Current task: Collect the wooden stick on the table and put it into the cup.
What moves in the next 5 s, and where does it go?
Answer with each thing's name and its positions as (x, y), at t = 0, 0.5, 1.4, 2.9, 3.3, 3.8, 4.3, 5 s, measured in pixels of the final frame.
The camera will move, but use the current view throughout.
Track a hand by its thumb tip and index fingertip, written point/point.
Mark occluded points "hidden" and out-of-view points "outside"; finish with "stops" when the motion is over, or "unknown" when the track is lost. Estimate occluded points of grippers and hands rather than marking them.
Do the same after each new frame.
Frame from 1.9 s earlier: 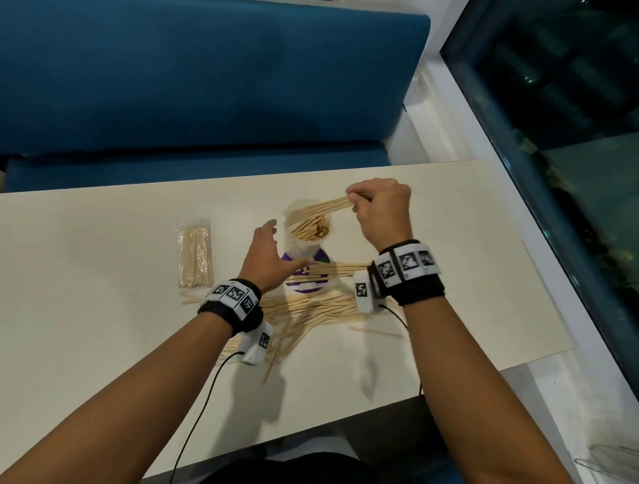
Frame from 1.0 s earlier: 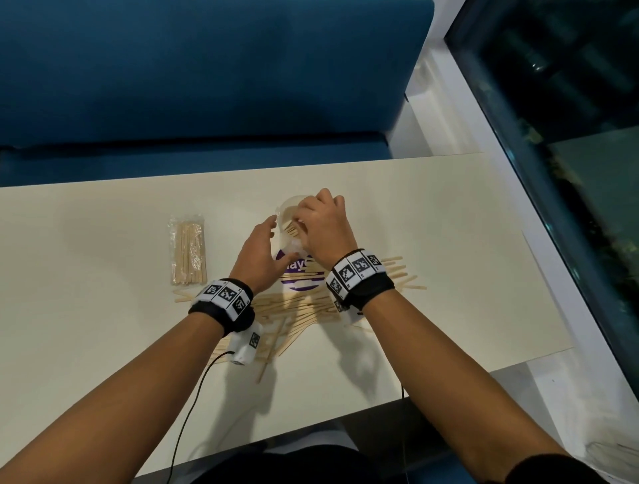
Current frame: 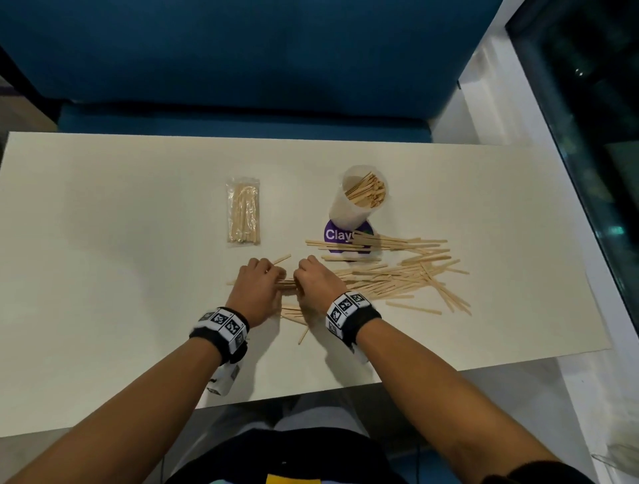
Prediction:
bunch of wooden sticks: (287, 284) (303, 268) (306, 235) (289, 223) (284, 229) (267, 233) (275, 226) (277, 204)
left hand: (277, 298)/(280, 280) (301, 269)/(294, 270) (303, 250)/(306, 266) (293, 243)/(298, 255) (286, 248)/(290, 260) (268, 246)/(272, 260) (292, 232)/(288, 250) (289, 213)/(294, 220)
right hand: (299, 287)/(299, 282) (310, 266)/(309, 270) (312, 243)/(317, 243) (306, 240)/(305, 239) (315, 251)/(311, 249) (296, 289)/(297, 288) (315, 263)/(315, 271) (314, 259)/(301, 272)

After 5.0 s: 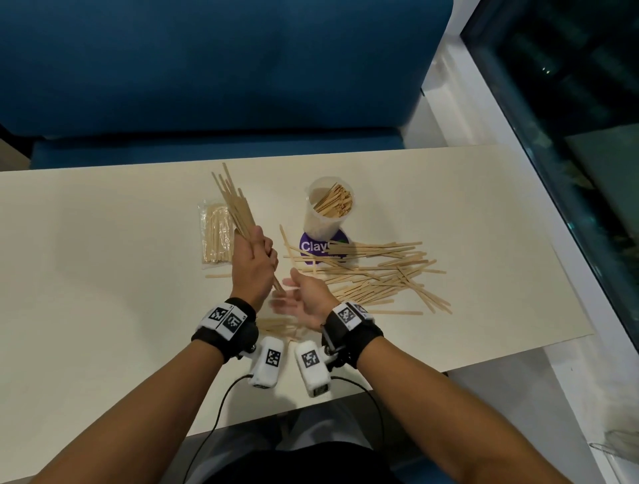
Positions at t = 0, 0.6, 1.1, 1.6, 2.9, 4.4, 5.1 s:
bunch of wooden sticks: (245, 222) (264, 224) (291, 253) (259, 227) (310, 241) (328, 195) (327, 198)
left hand: (257, 229)/(262, 236) (284, 217)/(281, 252) (299, 253)/(286, 280) (280, 214)/(278, 248) (305, 244)/(299, 262) (323, 216)/(315, 195) (320, 235)/(303, 205)
right hand: (288, 272)/(276, 287) (282, 265)/(269, 257) (303, 182)/(290, 178) (298, 259)/(273, 281) (327, 232)/(322, 224) (324, 209)/(327, 195) (335, 215)/(334, 193)

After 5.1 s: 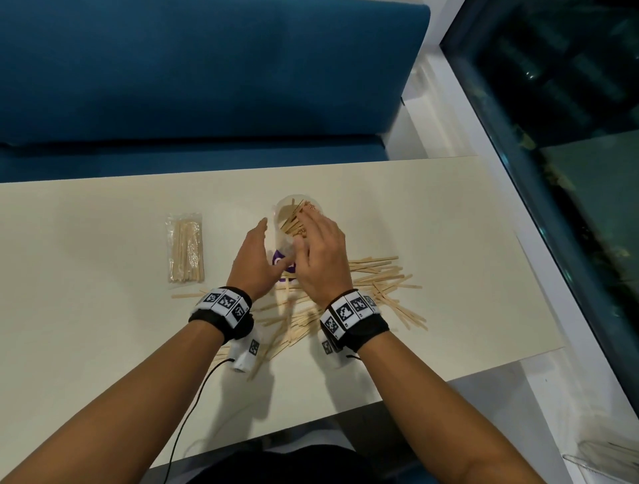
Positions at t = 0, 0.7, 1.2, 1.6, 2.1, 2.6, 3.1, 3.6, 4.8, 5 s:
bunch of wooden sticks: hidden (234, 342) (245, 330) (253, 328) (262, 323) (242, 280) (249, 274) (236, 278) (220, 287) (238, 282)
single wooden stick: hidden hidden hidden hidden hidden (246, 244) (218, 240) stops
left hand: (290, 255)/(273, 224) (225, 346)/(223, 340) (243, 345)/(237, 320) (241, 340)/(244, 330) (237, 336)/(244, 324) (236, 300)/(242, 295) (261, 269)/(272, 280) (242, 271)/(248, 290) (238, 288)/(225, 309) (252, 277)/(258, 293)
right hand: (302, 237)/(301, 214) (249, 342)/(253, 334) (316, 336)/(323, 315) (312, 327)/(301, 296) (305, 320)/(297, 312) (317, 279)/(315, 273) (263, 280)/(258, 272) (246, 282)/(243, 249) (272, 292)/(275, 298) (255, 283)/(253, 293)

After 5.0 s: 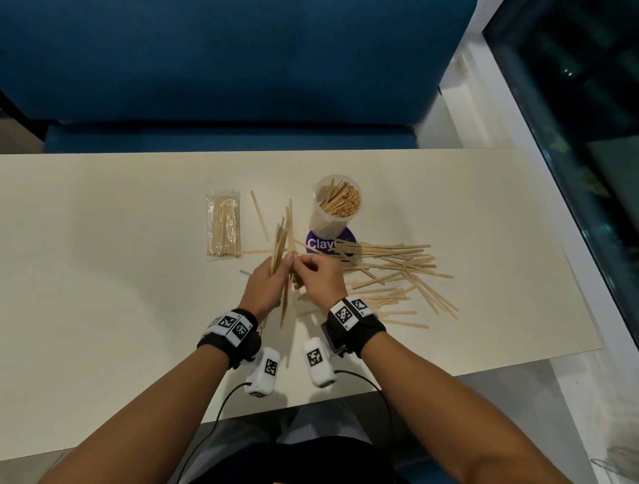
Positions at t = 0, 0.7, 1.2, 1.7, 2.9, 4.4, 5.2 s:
bunch of wooden sticks: (280, 254) (284, 250) (272, 252) (272, 247) (279, 239) (274, 243) (284, 237)
left hand: (291, 252)/(295, 268) (285, 254)/(291, 273) (280, 257)/(275, 285) (280, 252)/(288, 269) (300, 232)/(293, 264) (284, 237)/(285, 268) (308, 225)/(306, 259)
right hand: (293, 258)/(291, 268) (295, 259)/(289, 259) (323, 234)/(320, 239) (295, 248)/(298, 253) (295, 273)/(274, 274) (295, 231)/(292, 226) (305, 270)/(282, 272)

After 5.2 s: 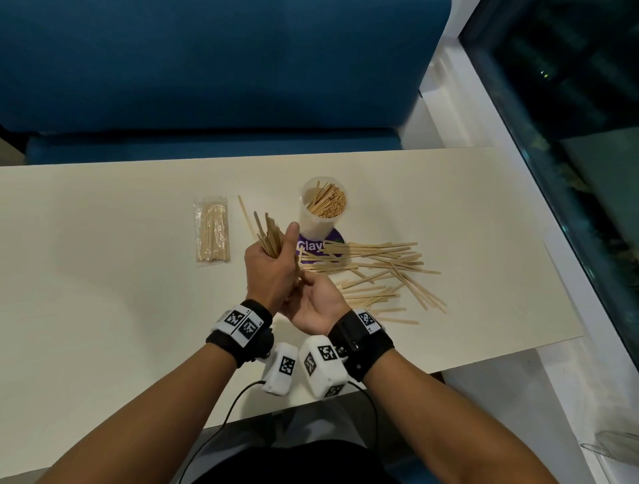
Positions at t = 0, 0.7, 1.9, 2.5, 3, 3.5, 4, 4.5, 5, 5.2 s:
bunch of wooden sticks: (272, 239) (286, 266) (332, 192) (316, 206) (325, 198) hidden hidden hidden hidden hidden
single wooden stick: hidden hidden (251, 288) (289, 234) (343, 177) hidden hidden hidden hidden hidden
left hand: (295, 226)/(294, 259) (295, 273)/(279, 290) (253, 298)/(253, 315) (284, 242)/(297, 249) (331, 227)/(288, 187) (324, 222)/(297, 185) (328, 222)/(299, 186) (327, 225)/(299, 188) (324, 222)/(298, 186) (328, 230)/(284, 194)
right hand: (295, 271)/(272, 274) (289, 264)/(285, 257) (361, 167)/(352, 164) (323, 196)/(319, 187) (359, 163)/(354, 164) (318, 221)/(311, 209) (318, 214)/(317, 195) (329, 218)/(323, 205) (329, 215)/(323, 202) (354, 212)/(345, 192)

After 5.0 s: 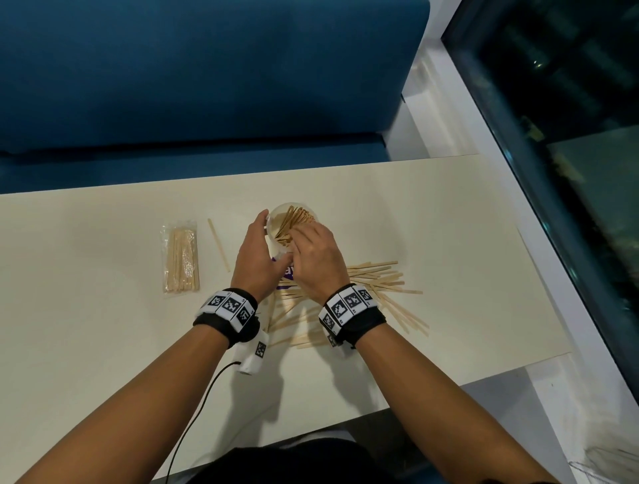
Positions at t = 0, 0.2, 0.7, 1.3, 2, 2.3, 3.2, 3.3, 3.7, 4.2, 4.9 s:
bunch of wooden sticks: (308, 302) (308, 302) (334, 299) (320, 310) (302, 326) (273, 328) (286, 327) (288, 328) (288, 319) (234, 300) (241, 296)
left hand: (294, 250)/(265, 212) (298, 259)/(251, 221) (312, 346)/(307, 334) (239, 275)/(227, 262) (275, 337)/(246, 317) (258, 340)/(253, 325) (257, 346)/(264, 332) (257, 344)/(264, 332) (244, 353)/(256, 334) (238, 311)/(233, 327) (248, 290)/(256, 298)
right hand: (296, 245)/(292, 230) (323, 242)/(313, 221) (346, 285)/(340, 271) (337, 295)/(331, 280) (318, 352)/(314, 313) (292, 337)/(282, 315) (307, 323)/(306, 319) (314, 323)/(310, 318) (337, 304)/(332, 301) (298, 297)/(296, 290) (253, 315)/(251, 304)

